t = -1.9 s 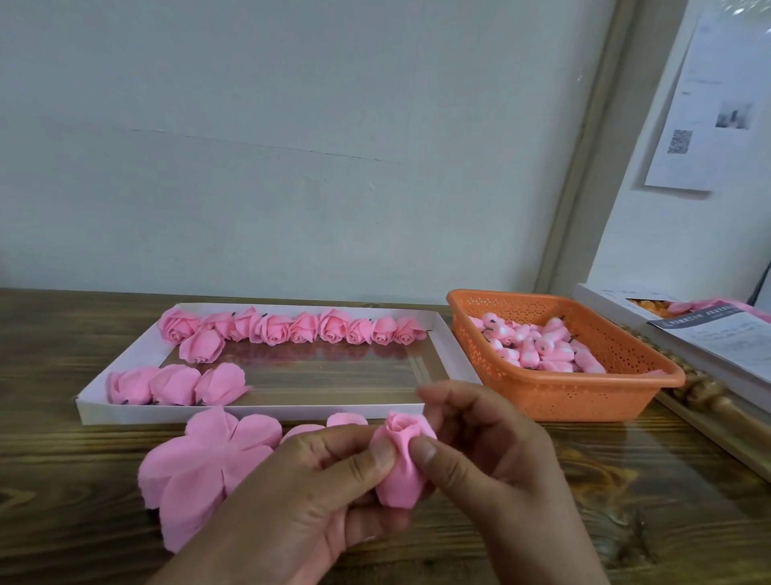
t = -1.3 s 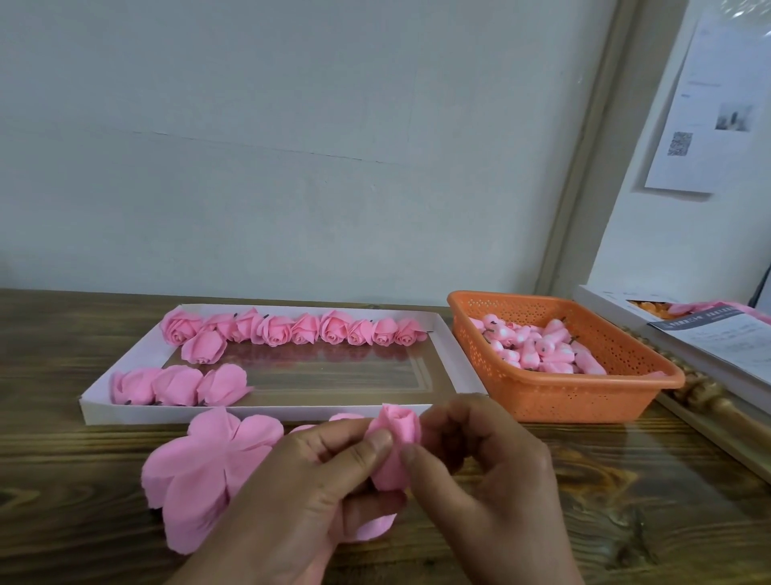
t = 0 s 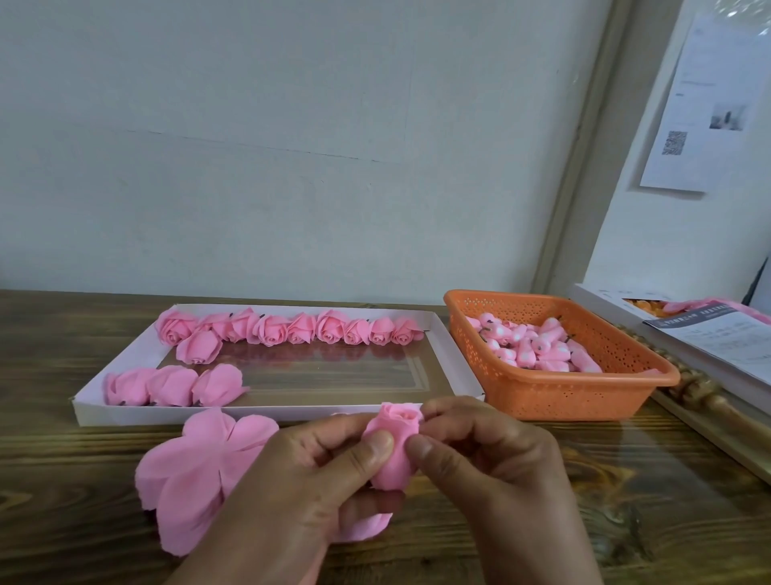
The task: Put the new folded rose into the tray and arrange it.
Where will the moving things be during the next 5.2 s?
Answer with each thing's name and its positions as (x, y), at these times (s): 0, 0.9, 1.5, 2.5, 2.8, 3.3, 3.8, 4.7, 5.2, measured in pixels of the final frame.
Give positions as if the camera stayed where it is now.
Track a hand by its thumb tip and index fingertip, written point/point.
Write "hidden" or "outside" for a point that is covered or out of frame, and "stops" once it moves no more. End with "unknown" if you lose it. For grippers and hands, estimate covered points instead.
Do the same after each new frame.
pink rose bud with stem: (393, 446) (385, 462) (385, 481) (379, 494) (394, 485) (438, 443) (432, 438) (417, 395) (391, 393)
pink five-petal sheet: (336, 430) (336, 430) (336, 430) (336, 430) (336, 430) (339, 464) (339, 465) (351, 429) (362, 438)
left hand: (412, 461)/(422, 434) (394, 472)/(413, 455) (381, 472)/(408, 463) (383, 463)/(396, 469) (373, 448)/(391, 444) (345, 414)/(359, 407) (340, 421)/(343, 437) (354, 376)/(359, 383) (367, 415)/(391, 408)
right hand: (402, 457)/(406, 457) (386, 447)/(382, 449) (392, 464)/(386, 470) (371, 454)/(381, 469) (405, 457)/(400, 476) (451, 425)/(447, 439) (445, 421)/(440, 436) (436, 375)/(431, 388) (410, 378)/(403, 392)

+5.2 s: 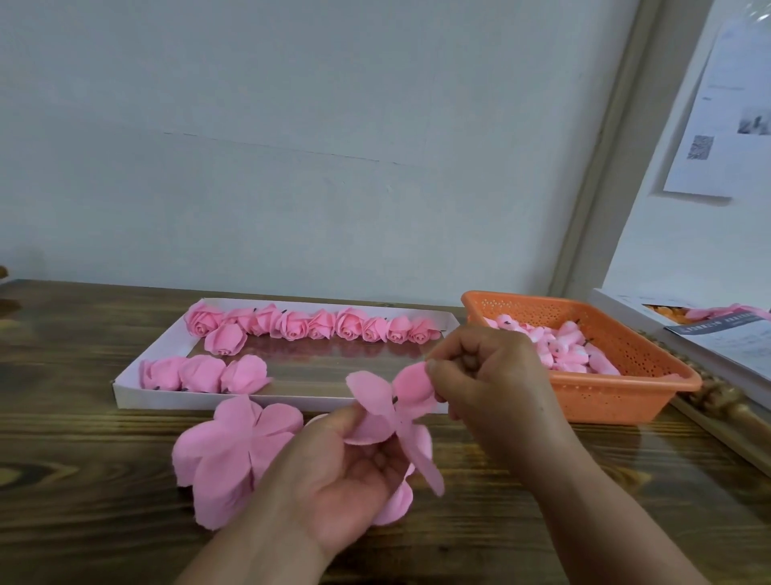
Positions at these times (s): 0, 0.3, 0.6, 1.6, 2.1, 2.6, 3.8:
pink rose bud with stem: (414, 384) (409, 373) (435, 369) (405, 408) (405, 424) (408, 425) (396, 436)
pink five-petal sheet: (393, 419) (390, 412) (382, 421) (399, 443) (407, 454) (407, 460) (385, 464)
left hand: (391, 404)/(412, 399) (376, 377)/(406, 386) (373, 408)/(395, 405) (395, 420)/(418, 393) (429, 432)/(435, 393) (420, 439)/(425, 408) (379, 415)/(393, 427)
right hand: (432, 370)/(426, 383) (428, 359)/(421, 375) (455, 353)/(450, 363) (418, 386)/(411, 402) (400, 407)/(399, 417) (403, 408)/(417, 414) (391, 408)/(395, 426)

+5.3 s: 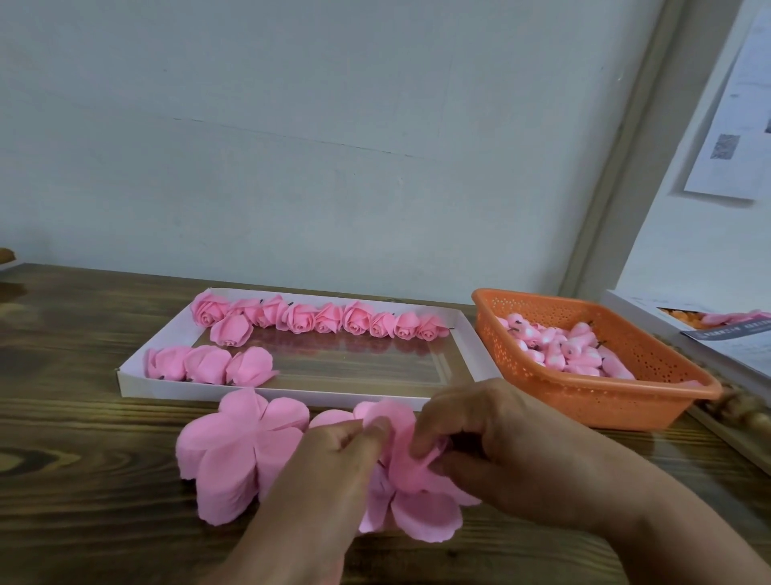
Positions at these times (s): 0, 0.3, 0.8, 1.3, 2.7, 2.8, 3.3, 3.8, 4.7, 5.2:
pink rose bud with stem: (411, 460) (416, 449) (420, 439) (418, 433) (403, 426) (407, 422) (405, 410) (408, 420) (412, 444) (414, 451)
pink five-petal sheet: (407, 482) (415, 478) (424, 480) (407, 467) (400, 457) (398, 448) (391, 435) (399, 442) (421, 468) (425, 475)
left hand: (385, 405)/(419, 433) (399, 406)/(434, 423) (425, 423)/(458, 428) (402, 448)/(426, 437) (379, 389)/(403, 420) (381, 393)/(405, 425) (371, 393)/(380, 414) (355, 371)/(393, 406) (407, 428)/(425, 422) (400, 421)/(417, 407)
right hand: (437, 454)/(407, 468) (445, 436)/(409, 439) (421, 433)/(417, 433) (421, 428)/(434, 419) (411, 400)/(415, 411) (419, 397)/(424, 410) (421, 388)/(428, 401) (416, 395)/(417, 409) (408, 417)/(409, 433) (408, 416)/(418, 438)

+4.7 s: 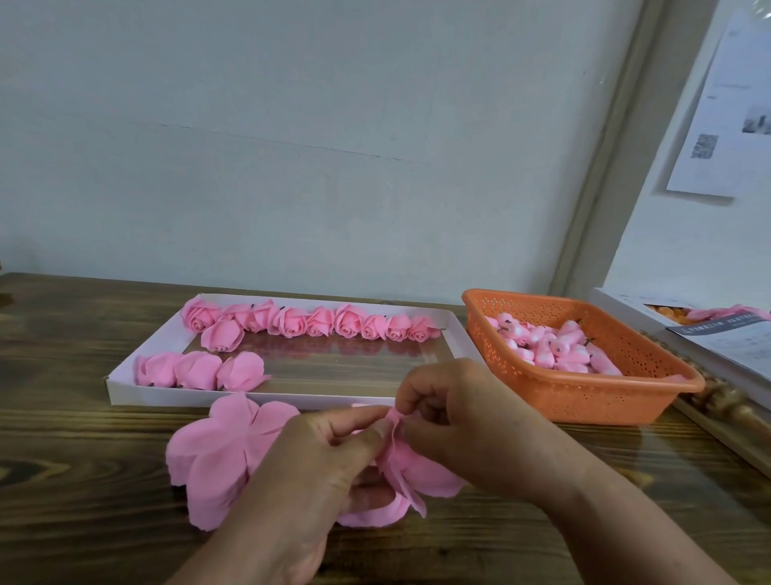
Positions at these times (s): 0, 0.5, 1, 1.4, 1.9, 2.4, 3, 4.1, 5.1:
pink rose bud with stem: (400, 444) (403, 450) (401, 449) (406, 437) (406, 422) (404, 440) (402, 448) (390, 440) (392, 433)
pink five-petal sheet: (410, 467) (413, 474) (407, 477) (409, 470) (401, 448) (397, 469) (396, 488) (388, 470) (391, 459)
left hand: (396, 427)/(413, 421) (389, 421)/(406, 407) (397, 443)/(403, 436) (376, 472)/(400, 419) (377, 470)/(395, 425) (396, 485)/(400, 411) (388, 485)/(394, 478) (383, 432)/(395, 403) (389, 430)/(408, 397)
right hand: (396, 417)/(397, 432) (396, 416)/(406, 438) (389, 424)/(384, 429) (408, 406)/(411, 425) (413, 397)/(418, 414) (407, 416)/(413, 434) (398, 429)/(406, 445) (395, 418)/(399, 434) (378, 400)/(400, 409)

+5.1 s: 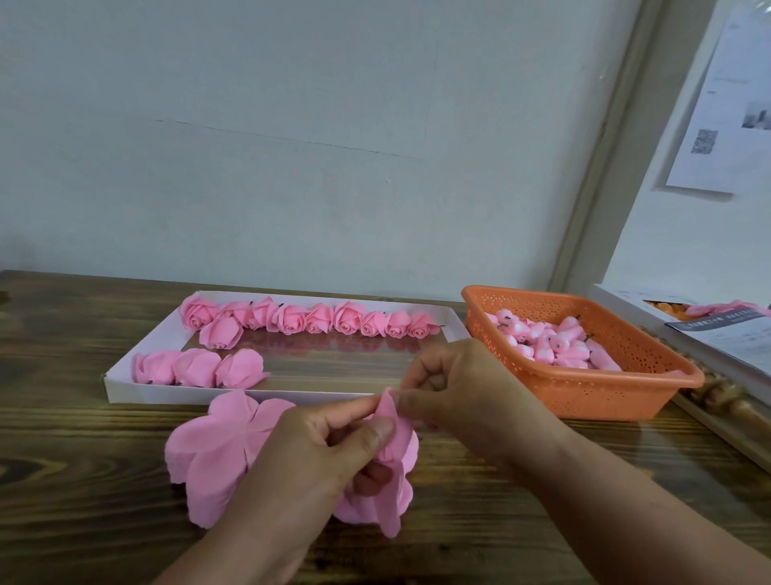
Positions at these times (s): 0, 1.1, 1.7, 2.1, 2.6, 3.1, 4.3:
pink rose bud with stem: (393, 429) (410, 415) (417, 413) (429, 417) (435, 414) (428, 404) (411, 411)
pink five-petal sheet: (392, 456) (411, 463) (426, 451) (427, 458) (434, 435) (434, 418) (412, 416)
left hand: (390, 427)/(409, 393) (426, 423)/(439, 431) (420, 415)/(435, 425) (437, 405)/(450, 412) (458, 417)/(476, 404) (450, 404)/(463, 394) (399, 500)/(429, 440)
right hand: (378, 397)/(400, 405) (398, 471)/(370, 446) (461, 486)/(433, 427) (430, 471)/(396, 428) (417, 451)/(414, 442) (419, 433)/(434, 440) (390, 478)/(427, 382)

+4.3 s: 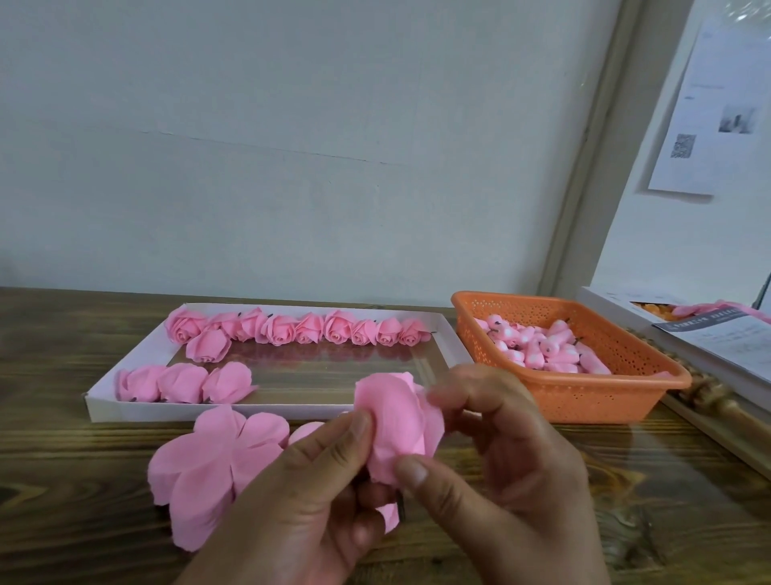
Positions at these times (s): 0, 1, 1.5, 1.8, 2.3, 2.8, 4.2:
pink rose bud with stem: (396, 426) (382, 422) (389, 424) (394, 424) (391, 429) (395, 440) (378, 453)
pink five-petal sheet: (398, 431) (383, 429) (390, 430) (395, 431) (392, 435) (396, 445) (380, 460)
left hand: (382, 522)/(417, 454) (367, 483)/(416, 455) unknown
right hand: (374, 498)/(412, 395) (475, 450)/(469, 417) (455, 459)/(463, 440) (385, 492)/(397, 406) (412, 426)/(412, 423) (411, 434)/(429, 450) (394, 444)/(390, 439)

